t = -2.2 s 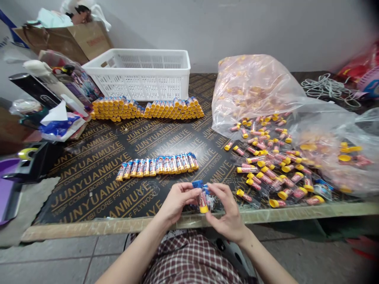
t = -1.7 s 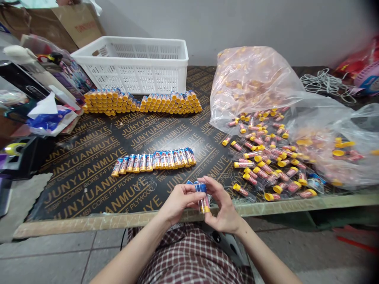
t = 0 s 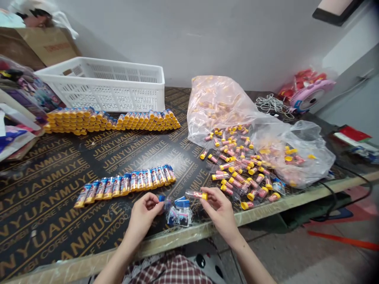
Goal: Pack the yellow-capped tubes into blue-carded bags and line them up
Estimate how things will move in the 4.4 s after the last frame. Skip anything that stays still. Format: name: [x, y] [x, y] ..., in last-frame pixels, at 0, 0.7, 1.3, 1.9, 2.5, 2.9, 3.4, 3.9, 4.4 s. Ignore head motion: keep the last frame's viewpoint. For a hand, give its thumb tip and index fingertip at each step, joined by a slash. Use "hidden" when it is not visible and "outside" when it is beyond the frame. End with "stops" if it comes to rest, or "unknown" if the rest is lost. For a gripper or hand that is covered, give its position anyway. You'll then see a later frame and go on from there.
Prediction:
yellow-capped tube: [197, 195] [185, 202] [178, 219] [181, 226] [142, 200] [108, 186] hidden hidden hidden
clear bag with blue top: [165, 201] [164, 197] [174, 209] [179, 216] [141, 193] [109, 182] hidden hidden hidden
yellow-capped tube: [227, 190] [227, 190] [227, 190] [227, 190] [219, 183] [214, 179] [204, 197] [208, 196] [191, 198]
left hand: [166, 202]/[158, 204] [160, 191]/[160, 196] [179, 207]/[181, 207] [184, 215]/[185, 218] [147, 192]/[141, 198] [125, 176]/[117, 180] [160, 202]/[157, 207] [171, 212]/[164, 205] [164, 196]/[161, 195]
right hand: [202, 199]/[200, 191] [194, 214]/[191, 205] [187, 224]/[185, 196] [189, 235]/[182, 197] [203, 194]/[202, 173] [215, 181]/[213, 175] [209, 199]/[200, 191] [204, 201]/[195, 187] [197, 207]/[192, 196]

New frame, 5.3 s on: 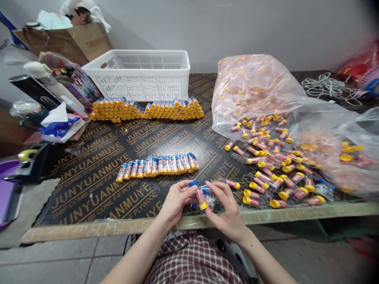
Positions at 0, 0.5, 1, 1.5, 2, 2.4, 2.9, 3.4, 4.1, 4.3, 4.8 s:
yellow-capped tube: [201, 198] [205, 210] [162, 180] [152, 168] hidden hidden hidden hidden hidden hidden hidden
clear bag with blue top: [197, 190] [203, 201] [163, 174] [153, 165] hidden hidden hidden hidden hidden hidden hidden
yellow-capped tube: [233, 184] [233, 184] [233, 184] [233, 184] [230, 183] [224, 186] [215, 186] [213, 186] [212, 187] [211, 187] [199, 193]
clear bag with blue top: hidden hidden hidden hidden [200, 205] [202, 203] [190, 182] [190, 181] [189, 181] [189, 181] [190, 185]
left hand: [200, 188]/[198, 183] [206, 197]/[206, 197] [169, 172]/[164, 173] [166, 167]/[161, 169] [197, 197]/[194, 197] [196, 195]/[196, 198] [193, 182]/[191, 180] unknown
right hand: [210, 205]/[206, 184] [211, 218]/[205, 185] [208, 202]/[216, 171] [228, 185]/[228, 172] [229, 184]/[224, 177] [224, 188]/[224, 183] [222, 196]/[218, 186] [220, 197]/[216, 186] [220, 198]/[215, 187] [219, 198]/[214, 187] [211, 205]/[202, 193]

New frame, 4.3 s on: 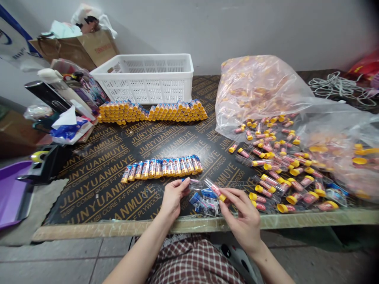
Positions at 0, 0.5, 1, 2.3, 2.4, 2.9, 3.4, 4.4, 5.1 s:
yellow-capped tube: [216, 190] [203, 195] [210, 212] [193, 165] [193, 165] hidden hidden hidden hidden
clear bag with blue top: [193, 183] [194, 187] [207, 203] [192, 161] [192, 161] hidden hidden hidden hidden
yellow-capped tube: [259, 206] [259, 206] [259, 206] [259, 206] [257, 204] [254, 197] [219, 192] [204, 200] [214, 212]
clear bag with blue top: hidden hidden hidden hidden [201, 201] [195, 191] [193, 183] [194, 187] [210, 204]
left hand: [192, 179]/[191, 184] [195, 182]/[193, 183] [211, 201]/[212, 202] [202, 179]/[192, 182] [200, 196]/[191, 195] [195, 189]/[187, 191] [193, 181]/[191, 184] [189, 179]/[190, 182] [217, 205]/[213, 199]
right hand: [224, 201]/[219, 190] [215, 208]/[207, 196] [216, 220]/[209, 187] [252, 203]/[251, 193] [251, 204]/[249, 193] [244, 196]/[246, 190] [227, 205]/[223, 193] [218, 211]/[208, 202] [218, 222]/[214, 188]

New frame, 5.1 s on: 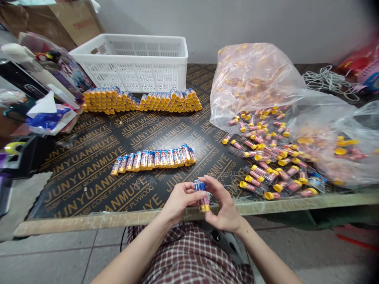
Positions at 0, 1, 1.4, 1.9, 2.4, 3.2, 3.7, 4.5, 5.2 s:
yellow-capped tube: [248, 186] [247, 186] [229, 178] [217, 178] [209, 180] [201, 194] [205, 202] [170, 157] hidden
clear bag with blue top: hidden hidden [198, 189] [193, 180] [187, 176] [198, 185] [204, 194] [169, 153] hidden
yellow-capped tube: [253, 181] [253, 181] [253, 181] [253, 181] [253, 181] [253, 181] [253, 181] [249, 187] [230, 176]
left hand: [208, 194]/[205, 189] [196, 179]/[185, 180] [192, 190]/[189, 191] [192, 184]/[186, 180] [184, 171]/[184, 176] [202, 185]/[201, 185] [208, 197]/[208, 197] [178, 152]/[171, 147] [187, 185]/[184, 187]
right hand: [208, 210]/[206, 178] [243, 187]/[242, 182] [228, 180]/[223, 171] [221, 185]/[218, 178] [218, 192]/[213, 182] [208, 200]/[209, 175] [209, 211]/[208, 177] [239, 182]/[241, 169] [228, 181]/[225, 171]

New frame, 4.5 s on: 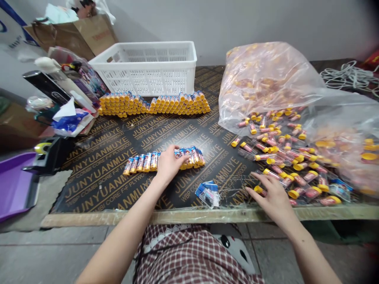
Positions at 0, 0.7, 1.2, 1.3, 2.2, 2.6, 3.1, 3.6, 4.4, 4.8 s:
yellow-capped tube: [262, 192] [240, 179] [234, 187] [232, 187] [209, 193] [211, 202] [213, 206] [172, 157] hidden hidden
clear bag with blue top: hidden [202, 188] [200, 187] [197, 185] [197, 183] [207, 192] [210, 198] [172, 153] hidden hidden
yellow-capped tube: hidden hidden hidden hidden hidden hidden hidden hidden [243, 189] [241, 179]
left hand: [187, 154]/[180, 149] [195, 187]/[192, 189] [195, 184]/[190, 183] [196, 185]/[189, 180] [191, 172]/[192, 177] [212, 192]/[210, 191] [216, 198]/[215, 197] [181, 150]/[172, 146] [195, 185]/[190, 183] [197, 180]/[194, 181]
right hand: [250, 186]/[252, 173] [238, 184]/[235, 174] [232, 189]/[234, 181] [231, 191]/[230, 183] [218, 203]/[212, 191] [218, 208]/[215, 179] [215, 215]/[213, 181] [266, 175]/[271, 169] [242, 190]/[240, 183] [239, 185]/[237, 171]

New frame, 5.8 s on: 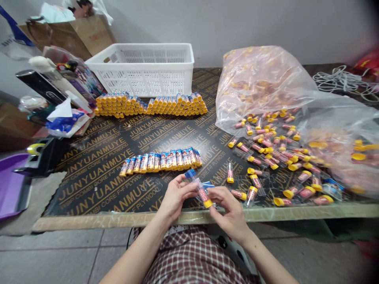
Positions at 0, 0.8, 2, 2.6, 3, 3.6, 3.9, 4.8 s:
yellow-capped tube: [204, 196] [208, 206] hidden hidden hidden hidden hidden hidden
clear bag with blue top: [194, 181] [206, 197] hidden hidden hidden hidden hidden hidden
yellow-capped tube: [230, 173] [230, 173] [236, 175] [235, 184] [221, 184] [217, 187] [216, 184] [223, 168]
clear bag with blue top: hidden hidden [196, 187] [200, 189] [196, 182] [190, 178] [197, 188] [187, 180]
left hand: [200, 185]/[196, 178] [212, 200]/[210, 200] [189, 186]/[185, 190] [195, 189]/[194, 186] [195, 180]/[191, 180] [189, 175]/[189, 180] [192, 183]/[192, 184] [186, 179]/[184, 179]
right hand: [212, 204]/[207, 190] [212, 215]/[210, 182] [233, 176]/[231, 164] [232, 184]/[229, 182] [226, 192]/[222, 184] [223, 199]/[220, 188] [222, 191]/[215, 182] [224, 168]/[221, 164]

